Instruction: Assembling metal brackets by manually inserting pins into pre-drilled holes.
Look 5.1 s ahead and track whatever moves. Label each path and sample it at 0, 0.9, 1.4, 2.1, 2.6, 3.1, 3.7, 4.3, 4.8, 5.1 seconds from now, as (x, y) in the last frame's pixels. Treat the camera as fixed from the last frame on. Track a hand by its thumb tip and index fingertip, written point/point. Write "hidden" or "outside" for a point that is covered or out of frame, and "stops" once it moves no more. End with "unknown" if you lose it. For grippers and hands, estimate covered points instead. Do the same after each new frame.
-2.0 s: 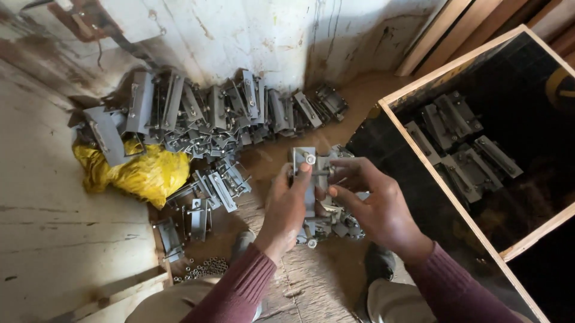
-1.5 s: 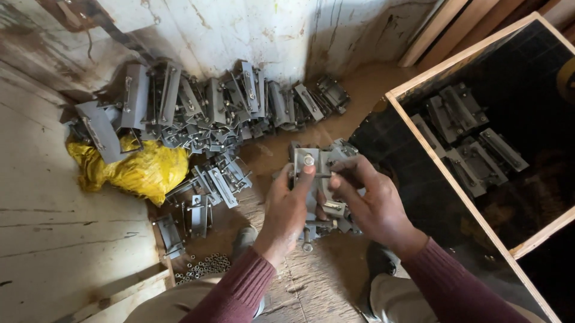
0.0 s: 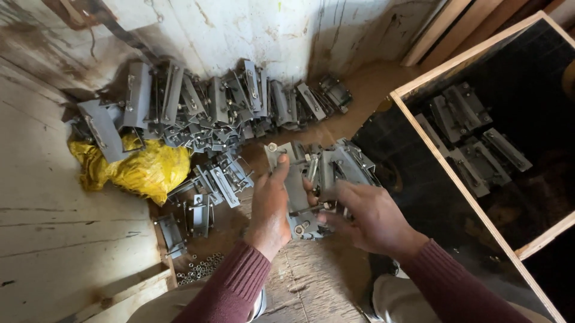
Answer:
gray metal bracket with bolts: (295, 190) (295, 188) (307, 180) (311, 183) (312, 180) (316, 183) (319, 185) (296, 180) (280, 187) (278, 187)
left hand: (282, 155)/(299, 168) (299, 162)/(297, 170) (322, 189)/(305, 179) (318, 195)/(302, 178) (318, 193)/(301, 176) (319, 187)/(309, 180) (329, 189)/(311, 182) (308, 179)/(292, 179) (282, 170)/(277, 170) (281, 170)/(277, 171)
right hand: (319, 217)/(327, 205) (327, 198)/(333, 194) (329, 176)/(336, 166) (336, 166)/(336, 186) (334, 171)/(335, 177) (348, 163)/(345, 189) (348, 164)/(350, 196) (338, 174)/(330, 193) (305, 217)/(322, 227) (307, 222)/(315, 222)

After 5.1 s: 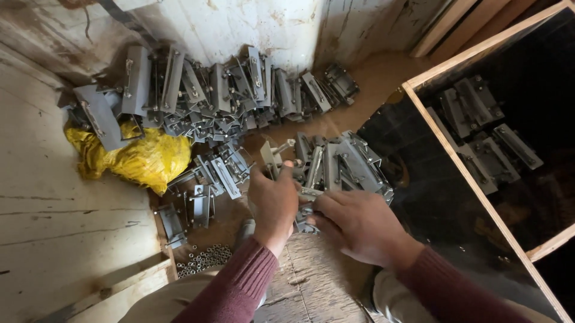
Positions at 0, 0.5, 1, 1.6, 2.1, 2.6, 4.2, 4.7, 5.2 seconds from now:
gray metal bracket with bolts: (283, 182) (286, 183) (289, 184) (286, 184) (299, 189) (319, 193) (314, 184) stops
left hand: (286, 165)/(282, 165) (289, 164)/(285, 162) (292, 164)/(286, 164) (289, 160)/(285, 166) (293, 159)/(295, 165) (316, 167)/(315, 175) (339, 194)/(345, 201) (333, 199)/(336, 196) (310, 175)/(316, 178)
right hand: (313, 219)/(321, 219) (314, 218)/(331, 221) (315, 223)/(331, 219) (310, 224)/(319, 211) (340, 163)/(324, 178) (339, 207)/(327, 166) (262, 210)/(265, 185) (223, 192)/(232, 174) (225, 181)/(227, 184)

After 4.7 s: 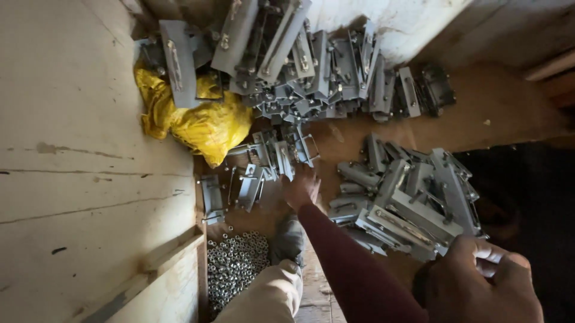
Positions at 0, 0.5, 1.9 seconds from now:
gray metal bracket with bolts: (284, 161) (279, 164) (374, 185)
left hand: (511, 270)/(513, 265) (490, 231)/(490, 234) outside/(546, 205)
right hand: (279, 179)/(292, 161) (293, 171)/(294, 175) outside/(574, 253)

